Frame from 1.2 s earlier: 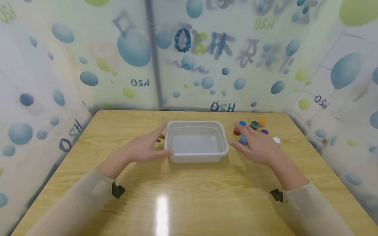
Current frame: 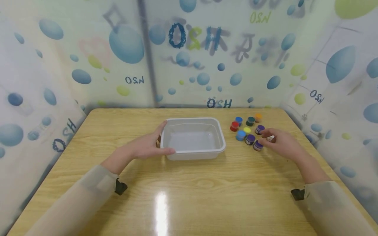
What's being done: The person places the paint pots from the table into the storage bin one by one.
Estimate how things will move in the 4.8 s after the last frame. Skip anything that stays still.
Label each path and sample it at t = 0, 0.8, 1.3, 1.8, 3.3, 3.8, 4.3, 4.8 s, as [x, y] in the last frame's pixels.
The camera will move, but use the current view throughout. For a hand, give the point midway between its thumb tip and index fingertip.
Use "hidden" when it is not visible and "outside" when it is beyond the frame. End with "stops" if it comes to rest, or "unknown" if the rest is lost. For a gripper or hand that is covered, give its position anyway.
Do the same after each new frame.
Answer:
purple paint pot: [258, 146] [259, 146] [244, 133] [221, 125] [176, 136] [174, 134] stops
right hand: [256, 138] [254, 146] [241, 135] [218, 126] [172, 135] [172, 133] [172, 133] [177, 126]

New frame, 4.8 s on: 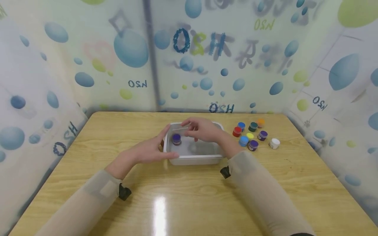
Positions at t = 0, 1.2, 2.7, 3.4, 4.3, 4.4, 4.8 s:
white paint pot: [275, 143] hidden [274, 144] [254, 137] [202, 132] [197, 132] [183, 134]
right hand: [180, 131] [260, 141] [271, 143] [252, 137] [200, 132] [194, 133] [180, 134]

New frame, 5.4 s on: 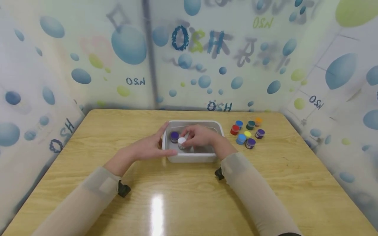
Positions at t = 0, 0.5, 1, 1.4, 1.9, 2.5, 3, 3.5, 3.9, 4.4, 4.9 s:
right hand: [178, 142] [177, 142] [176, 143] [175, 143] [175, 139] [196, 132] [230, 139] [251, 143] [251, 142] [249, 144] [247, 141]

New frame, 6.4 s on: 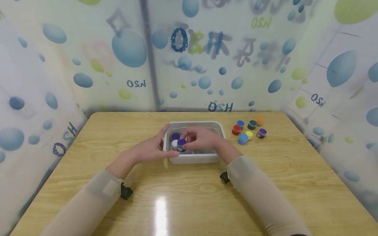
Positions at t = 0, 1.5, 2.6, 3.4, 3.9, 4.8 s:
purple paint pot: [182, 145] [176, 150] stops
right hand: [179, 145] [178, 150] [181, 139] [237, 135] [262, 135] [260, 133]

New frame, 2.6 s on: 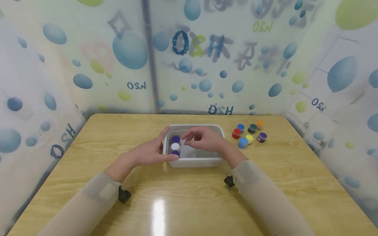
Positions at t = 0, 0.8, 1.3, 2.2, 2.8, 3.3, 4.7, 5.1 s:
purple paint pot: [262, 138] [262, 138] [262, 138] [262, 138] [254, 133] [228, 134] [186, 141] [187, 142]
right hand: [181, 142] [238, 139] [262, 139] [261, 137] [252, 133] [227, 135] [183, 140] [183, 141]

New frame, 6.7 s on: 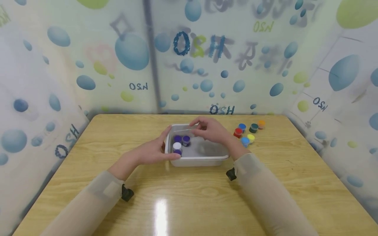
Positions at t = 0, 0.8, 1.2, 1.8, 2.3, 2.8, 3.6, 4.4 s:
yellow paint pot: [251, 138] [251, 138] [251, 138] [250, 138] [253, 138] [253, 132] [213, 134] [188, 142]
right hand: [188, 129] [232, 134] [245, 138] [249, 138] [250, 138] [250, 132] [211, 135] [185, 142]

